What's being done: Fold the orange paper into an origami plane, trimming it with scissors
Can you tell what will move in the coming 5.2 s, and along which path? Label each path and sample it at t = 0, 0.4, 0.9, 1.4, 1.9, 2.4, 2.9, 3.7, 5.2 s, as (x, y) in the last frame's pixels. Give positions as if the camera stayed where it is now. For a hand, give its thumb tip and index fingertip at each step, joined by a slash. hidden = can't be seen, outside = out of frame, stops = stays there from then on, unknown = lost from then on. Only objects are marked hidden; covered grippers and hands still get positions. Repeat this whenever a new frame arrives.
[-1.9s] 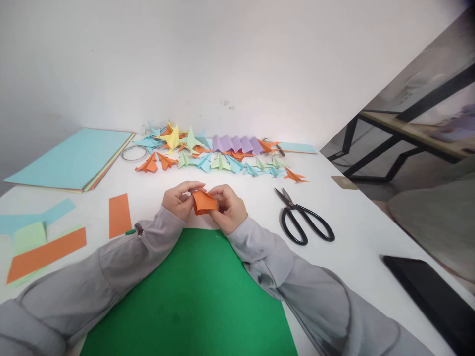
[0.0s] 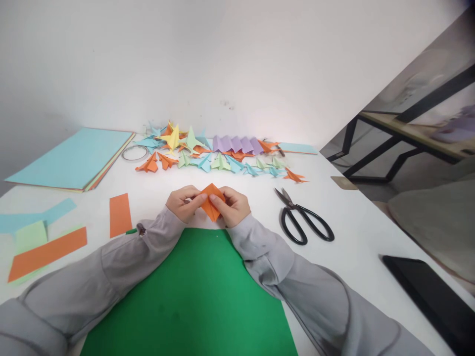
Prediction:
left hand: (205, 194)/(205, 205) (205, 189)/(209, 195) (210, 191)/(211, 197) (215, 195)/(211, 198) (215, 202)/(207, 197) (209, 199)/(207, 194) (209, 194)/(207, 195) (212, 199)/(211, 193) (217, 212)/(216, 208)
right hand: (210, 195)/(210, 199) (211, 193)/(214, 192) (211, 194)/(215, 191) (211, 195)/(216, 193) (211, 197)/(212, 193) (209, 196)/(212, 194) (212, 199)/(213, 195) (206, 198)/(212, 196) (201, 209)/(204, 205)

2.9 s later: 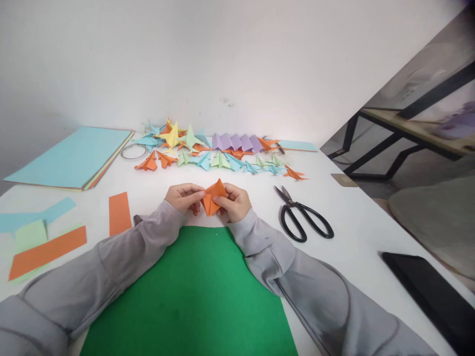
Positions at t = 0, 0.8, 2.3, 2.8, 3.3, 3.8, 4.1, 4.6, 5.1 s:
folded orange origami paper: (214, 198) (210, 204) (212, 206) (213, 206) (212, 206) (211, 208) (212, 207) (209, 209) (207, 217)
left hand: (208, 193)/(206, 193) (211, 197)/(210, 191) (216, 210)/(215, 206) (215, 208)/(215, 208) (219, 214)/(212, 213) (220, 217)/(213, 215) (216, 214)/(214, 215) (209, 202)/(213, 200) (211, 202)/(213, 204)
right hand: (211, 197)/(212, 193) (205, 196)/(211, 194) (200, 208)/(204, 203) (200, 207)/(204, 203) (200, 208)/(202, 204) (202, 210)/(201, 205) (201, 209)/(201, 204) (202, 203)/(207, 198) (196, 211)/(204, 210)

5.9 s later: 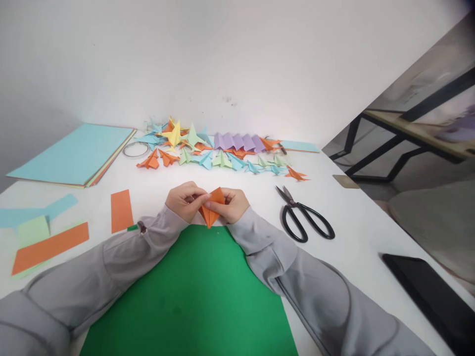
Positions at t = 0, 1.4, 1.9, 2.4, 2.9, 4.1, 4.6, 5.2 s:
folded orange origami paper: (212, 208) (210, 193) (207, 195) (205, 196) (205, 197) (204, 198) (205, 201) (209, 199)
left hand: (209, 194)/(209, 199) (203, 188)/(203, 186) (210, 192)/(208, 189) (209, 193)/(207, 189) (208, 193)/(207, 192) (212, 199)/(211, 191) (212, 199)/(210, 193) (210, 197)/(210, 187)
right hand: (201, 207)/(207, 202) (218, 186)/(210, 190) (214, 189)/(210, 189) (213, 190)/(210, 191) (207, 193)/(210, 193) (208, 198)/(213, 196) (208, 199)/(214, 196) (208, 195)/(210, 193)

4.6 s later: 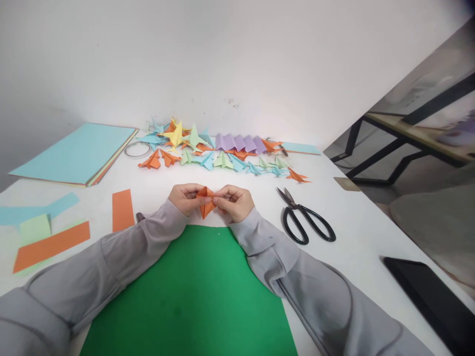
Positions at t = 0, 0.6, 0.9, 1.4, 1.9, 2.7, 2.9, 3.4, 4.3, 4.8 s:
folded orange origami paper: (206, 202) (210, 200) (214, 207) (216, 207) (216, 208) (216, 207) (215, 207) stops
left hand: (213, 200)/(211, 193) (211, 198)/(212, 188) (211, 199)/(211, 193) (209, 197)/(210, 193) (207, 197)/(208, 195) (206, 197)/(203, 194) (206, 202)/(205, 192) (204, 195)/(202, 194) (211, 200)/(208, 199) (210, 197)/(206, 195)
right hand: (209, 199)/(215, 197) (210, 195)/(211, 194) (212, 202)/(211, 196) (212, 202)/(210, 199) (215, 203)/(211, 200) (215, 204)/(211, 201) (216, 204)/(212, 200) (215, 204)/(211, 201) (210, 205)/(206, 202) (208, 199)/(206, 199)

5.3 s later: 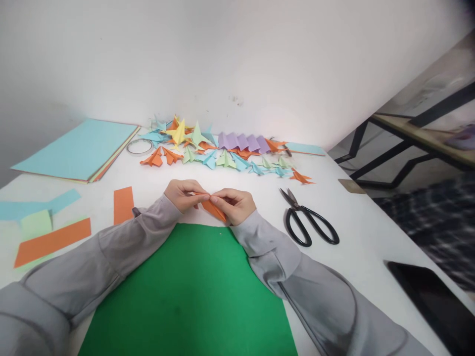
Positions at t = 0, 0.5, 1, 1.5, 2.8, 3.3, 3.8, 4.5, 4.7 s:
left hand: (213, 198)/(209, 197) (212, 192)/(208, 194) (210, 190)/(209, 192) (208, 186)/(207, 192) (206, 186)/(203, 189) (206, 185)/(203, 190) (209, 185)/(203, 188) (207, 184)/(203, 190) (212, 194)/(209, 191)

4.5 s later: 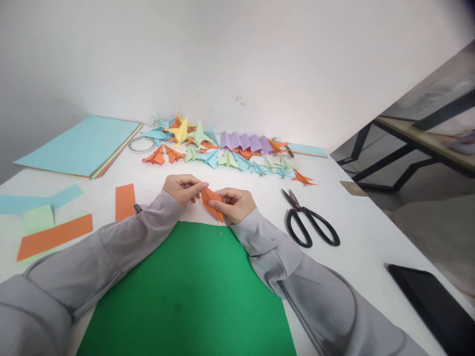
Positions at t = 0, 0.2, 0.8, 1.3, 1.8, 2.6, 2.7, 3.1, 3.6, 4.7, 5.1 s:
folded orange origami paper: (212, 203) (216, 201) (213, 196) (210, 199) (214, 193) (212, 194) (212, 195) (214, 197) (215, 203) (218, 197) (218, 191)
left hand: (210, 183)/(205, 188) (214, 193)/(211, 190) (209, 192)/(208, 188) (211, 192)/(209, 188) (209, 189)/(211, 180) (215, 193)/(213, 184) (215, 196)/(213, 183) (220, 200)/(213, 199) (219, 207)/(216, 208) (218, 205)/(217, 199) (219, 201)/(215, 195)
right hand: (207, 202)/(209, 198) (212, 196)/(215, 195) (213, 194)/(213, 192) (214, 196)/(214, 190) (218, 192)/(219, 183) (221, 191)/(218, 184) (222, 188)/(219, 178) (215, 190)/(217, 188) (212, 192)/(217, 196) (219, 186)/(219, 193) (218, 185)/(220, 197)

